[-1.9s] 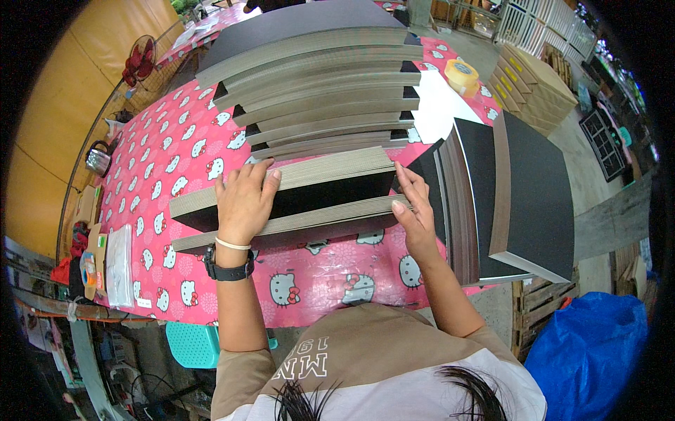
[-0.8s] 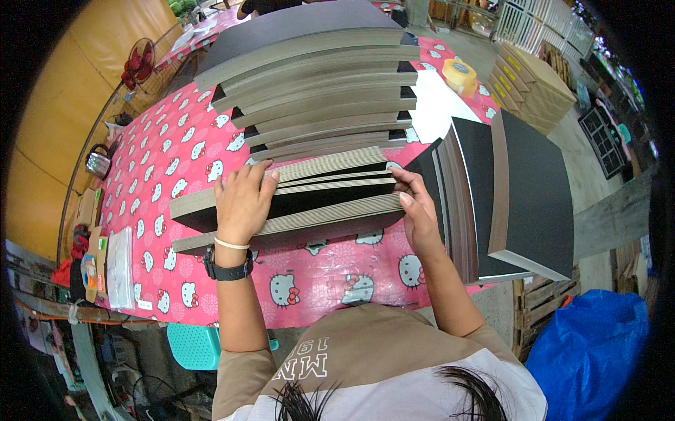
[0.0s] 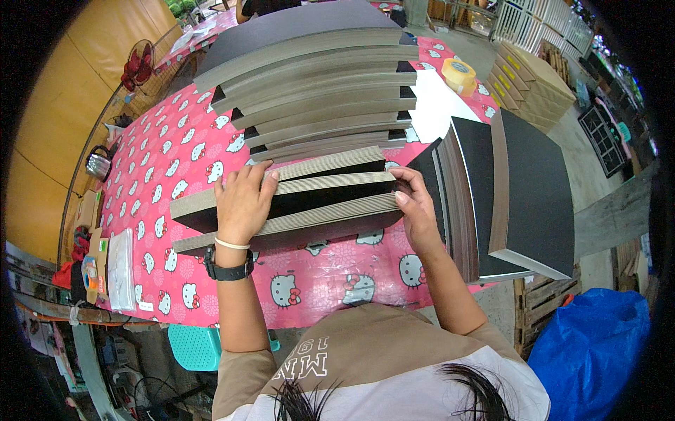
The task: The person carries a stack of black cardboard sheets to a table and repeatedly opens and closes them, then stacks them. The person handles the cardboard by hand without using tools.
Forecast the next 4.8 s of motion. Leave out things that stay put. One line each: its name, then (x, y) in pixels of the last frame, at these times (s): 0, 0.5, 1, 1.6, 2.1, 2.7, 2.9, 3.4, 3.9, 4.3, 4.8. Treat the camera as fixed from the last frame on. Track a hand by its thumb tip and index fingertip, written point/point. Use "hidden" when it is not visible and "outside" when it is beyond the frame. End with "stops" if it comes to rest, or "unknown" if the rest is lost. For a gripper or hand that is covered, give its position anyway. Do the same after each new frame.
stack of black cardboard sheets: (290, 184) (288, 185) (289, 185) (290, 185) (292, 184) (290, 185) (290, 186) (288, 187) (309, 182) (307, 177) (300, 182)
thin stack of black cardboard sheets: (301, 223) (299, 224) (300, 224) (301, 223) (302, 222) (301, 223) (301, 223) (299, 225) (318, 218) (313, 224) (296, 226)
right hand: (398, 195)/(389, 175) (403, 191)/(389, 163) (402, 189)/(389, 159) (396, 189)/(388, 158) (393, 188)/(385, 158) (399, 185)/(385, 156) (396, 187)/(387, 160) (395, 188)/(385, 161) (383, 180)/(379, 152) (392, 202)/(393, 172) (515, 251)/(509, 226)

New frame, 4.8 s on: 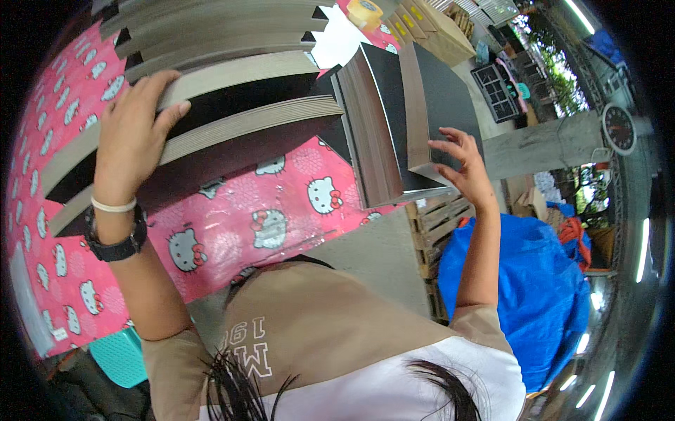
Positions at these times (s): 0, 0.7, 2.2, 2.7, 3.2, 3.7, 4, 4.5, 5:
stack of black cardboard sheets: (195, 100) (184, 105) (174, 113) (176, 102) (174, 116) (171, 120) (175, 130) (178, 154) hidden
black cardboard sheet: (451, 111) (441, 102) (380, 7) (179, 71) hidden hidden hidden hidden hidden
left hand: (174, 105)/(168, 77) (174, 108)/(169, 76) (184, 119)/(162, 62) (173, 116)/(151, 40) (172, 128)/(158, 68) (167, 122)/(161, 73) (82, 176)/(77, 126) (105, 205)/(90, 180) unknown

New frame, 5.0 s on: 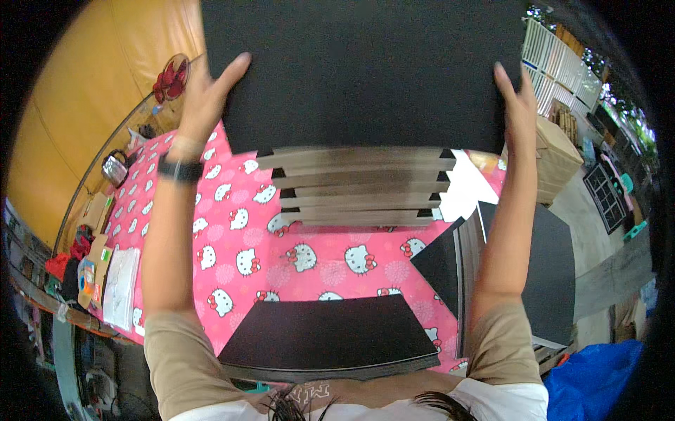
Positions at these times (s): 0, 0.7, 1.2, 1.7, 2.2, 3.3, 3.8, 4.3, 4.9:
stack of black cardboard sheets: (364, 74) (368, 88) (377, 86) (366, 89) stops
thin stack of black cardboard sheets: (329, 337) (329, 337) (329, 337) (329, 337) (330, 316) (539, 277) (537, 289) hidden hidden
thick stack of black cardboard sheets: (548, 274) (548, 274) (548, 274) (548, 274) (548, 274) (548, 274) (538, 296) (518, 329) (380, 357)
left hand: (245, 64)/(237, 53) (293, 69)/(288, 87) (288, 76)/(291, 88) (169, 306)/(160, 280) (247, 318)/(226, 294) (530, 343)/(525, 354) (531, 347)/(519, 353) (488, 287)/(490, 288) (296, 286)/(310, 257)
right hand: (495, 73)/(501, 61) (442, 81)/(446, 95) (444, 83)/(447, 100) (486, 312)/(464, 273) (395, 311)/(407, 287) (535, 211)/(532, 196) (559, 215)/(558, 225) (577, 321)/(570, 327) (445, 403)/(479, 370)

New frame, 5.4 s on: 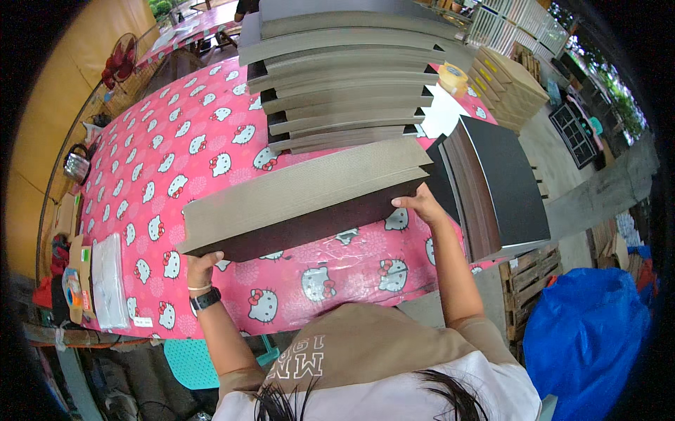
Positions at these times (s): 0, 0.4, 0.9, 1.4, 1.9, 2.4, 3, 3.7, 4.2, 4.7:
thick stack of black cardboard sheets: (308, 202) (313, 191) (317, 192) (337, 184) stops
left hand: (218, 254)/(203, 228) (223, 241)/(209, 217) (222, 236)/(186, 220) (331, 175)/(302, 141) stops
right hand: (392, 205)/(397, 169) (398, 188)/(393, 164) (402, 183)/(393, 163) (428, 191)/(430, 157) (431, 199)/(437, 165) (435, 197)/(438, 161) (434, 198)/(434, 161) (437, 202)/(436, 165) (436, 201)/(439, 166) (436, 193)/(432, 159)

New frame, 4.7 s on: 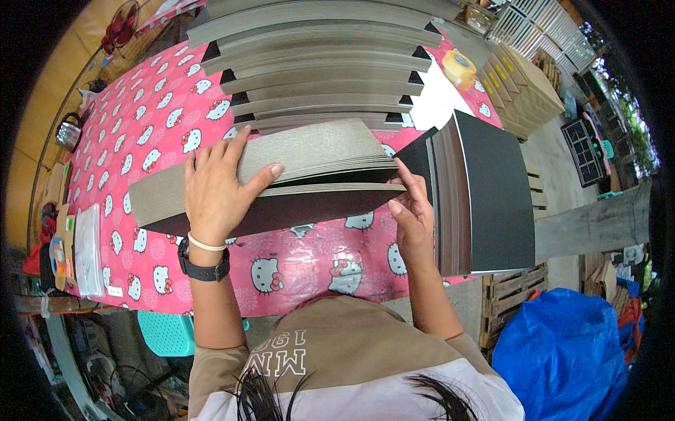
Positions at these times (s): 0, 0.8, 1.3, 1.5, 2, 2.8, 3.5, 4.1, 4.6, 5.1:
left hand: (273, 169)/(244, 128) (272, 169)/(244, 129) (276, 168)/(244, 128) (277, 169)/(243, 129) (268, 165)/(244, 129) (267, 165)/(244, 128) (267, 166)/(245, 129) (268, 164)/(245, 128) (258, 160)/(245, 131) unknown
right hand: (390, 205)/(398, 161) (390, 205)/(397, 159) (389, 209)/(396, 163) (386, 211)/(395, 164) (400, 188)/(397, 147) (386, 201)/(390, 159) (401, 195)/(388, 155) (390, 200)/(389, 159) (377, 203)/(389, 168) (394, 186)/(384, 151)

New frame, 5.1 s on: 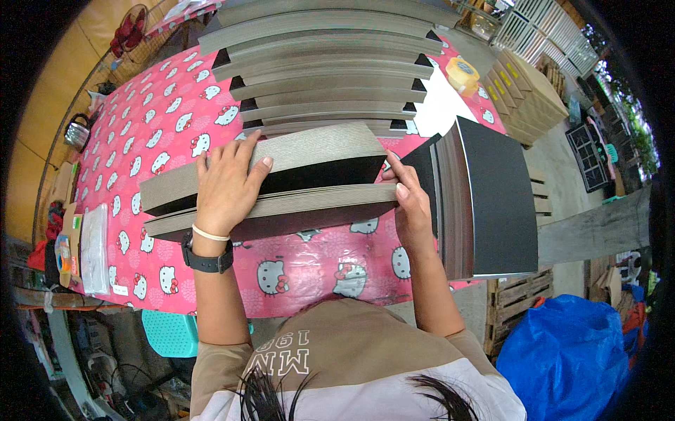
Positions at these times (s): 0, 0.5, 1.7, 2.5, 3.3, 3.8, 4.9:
thick stack of black cardboard sheets: (283, 184) (284, 183) (283, 182) (282, 181) (288, 177) (312, 167) (275, 211)
thin stack of black cardboard sheets: hidden hidden hidden hidden (291, 139) (300, 123) (288, 128)
right hand: (397, 189)/(388, 156) (400, 187)/(387, 155) (397, 186)/(385, 152) (398, 184)/(383, 152) (352, 201)/(361, 159) (343, 199)/(356, 160) (351, 217)/(363, 182)

